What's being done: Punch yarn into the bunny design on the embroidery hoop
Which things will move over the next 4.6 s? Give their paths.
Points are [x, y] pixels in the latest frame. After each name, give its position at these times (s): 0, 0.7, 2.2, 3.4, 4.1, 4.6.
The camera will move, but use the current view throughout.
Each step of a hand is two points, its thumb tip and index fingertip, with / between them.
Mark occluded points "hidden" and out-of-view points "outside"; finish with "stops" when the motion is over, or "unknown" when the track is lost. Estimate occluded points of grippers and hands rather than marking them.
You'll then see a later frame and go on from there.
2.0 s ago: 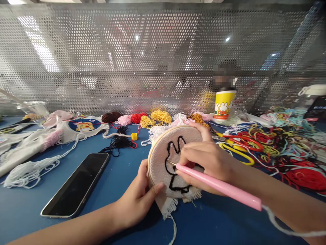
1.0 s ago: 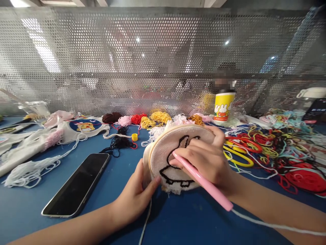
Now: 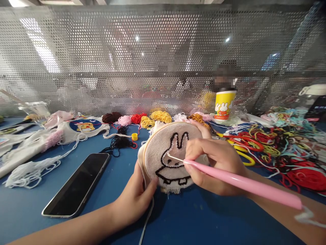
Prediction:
pink punch needle: [240, 182] [224, 178] [239, 174] [211, 177] [209, 173] [232, 170]
left hand: [158, 176]/[151, 147] [158, 182]/[155, 152] [158, 174]/[152, 150] [159, 179]/[154, 152] [158, 179]/[154, 151] [159, 174]/[151, 148]
right hand: [187, 162]/[195, 168] [184, 160]/[187, 166] [186, 162]/[193, 168] [175, 162]/[180, 165] [178, 163]/[179, 167] [188, 163]/[194, 168]

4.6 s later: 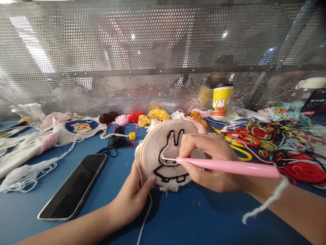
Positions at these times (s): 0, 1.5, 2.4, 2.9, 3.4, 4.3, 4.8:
pink punch needle: [227, 167] [213, 172] [216, 172] [207, 171] [192, 178] [225, 159] [219, 162]
left hand: [155, 173]/[147, 147] [155, 179]/[151, 152] [155, 179]/[150, 150] [156, 180]/[152, 150] [156, 185]/[154, 154] [155, 176]/[150, 150] [154, 177]/[148, 150]
right hand: [184, 162]/[189, 166] [177, 165]/[181, 167] [184, 163]/[187, 168] [175, 163]/[183, 168] [165, 170]/[169, 166] [185, 163]/[191, 163] [185, 162]/[188, 164]

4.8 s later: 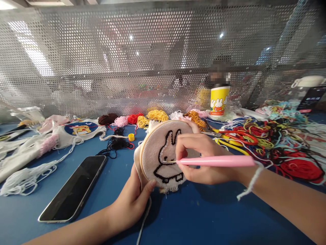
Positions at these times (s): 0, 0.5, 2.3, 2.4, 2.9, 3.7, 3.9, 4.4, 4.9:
embroidery hoop with bunny design: [169, 154] [170, 155] [173, 170] [175, 169] [179, 173] [192, 188] stops
pink punch needle: [215, 161] [202, 171] [187, 182] [185, 175] [196, 177] [258, 184] [260, 181] [256, 205] [227, 214]
left hand: [153, 177]/[147, 151] [154, 179]/[148, 152] [149, 174]/[151, 152] [152, 171]/[150, 151] [163, 187]/[163, 168] [173, 208]/[176, 177] [173, 207]/[173, 176] [175, 211]/[174, 178] [178, 216]/[172, 180]
right hand: [182, 162]/[185, 164] [173, 163]/[176, 167] [164, 164]/[171, 166] [165, 160]/[173, 162] [176, 164]/[174, 167] [202, 181]/[202, 179] [205, 178]/[208, 181] [198, 186]/[201, 190] [187, 191]/[188, 190]

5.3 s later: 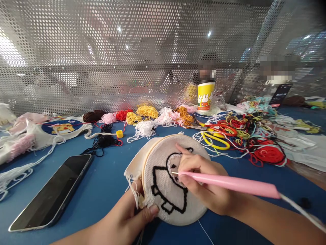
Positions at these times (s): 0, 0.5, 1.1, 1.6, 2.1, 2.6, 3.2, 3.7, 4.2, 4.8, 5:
pink punch needle: [227, 182] [237, 172] [224, 187] [206, 195] [227, 166] [227, 164] [216, 178] [204, 197] [229, 167] [229, 167] [225, 183]
right hand: [181, 177]/[183, 179] [187, 172]/[192, 177] [179, 176]/[183, 181] [171, 182]/[176, 183] [183, 170]/[188, 173] [184, 166]/[190, 173] [175, 173]/[187, 182] [171, 184]/[174, 184] [184, 170]/[191, 177] [185, 171]/[193, 178] [179, 176]/[189, 182]

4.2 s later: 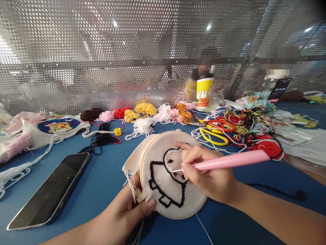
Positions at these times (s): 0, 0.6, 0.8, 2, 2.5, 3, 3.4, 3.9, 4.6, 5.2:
pink punch needle: [226, 162] [226, 162] [222, 178] [195, 186] [222, 154] [219, 161] [208, 176] [212, 160] [216, 158] [208, 172]
left hand: [157, 196]/[152, 165] [155, 196]/[153, 165] [156, 197]/[154, 165] [155, 196]/[155, 168] [154, 194]/[155, 168] [155, 195]/[156, 171] [155, 196]/[154, 166] stops
right hand: [182, 166]/[189, 173] [182, 167]/[190, 173] [177, 172]/[186, 178] [167, 182]/[170, 179] [185, 163]/[191, 171] [180, 166]/[186, 173] [172, 178]/[179, 182] [176, 170]/[182, 175] [180, 166]/[187, 172] [174, 172]/[181, 178]

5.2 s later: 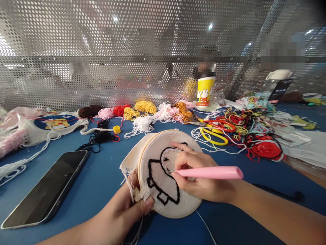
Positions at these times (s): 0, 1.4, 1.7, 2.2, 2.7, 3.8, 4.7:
embroidery hoop with bunny design: [172, 174] [172, 173] [172, 173] [172, 172] [171, 172] [172, 172] [162, 160]
pink punch needle: [209, 173] [220, 157] [212, 170] [216, 202] [219, 176] [214, 175] [193, 196]
left hand: [153, 194]/[153, 163] [154, 195]/[152, 163] [155, 194]/[154, 165] [154, 196]/[155, 171] [152, 195]/[153, 166] [153, 194]/[156, 169] [142, 183]/[145, 171]
right hand: [174, 172]/[181, 178] [182, 165]/[190, 172] [176, 172]/[186, 177] [175, 182]/[188, 189] [177, 176]/[186, 180] [178, 173]/[191, 180] [173, 174]/[168, 178]

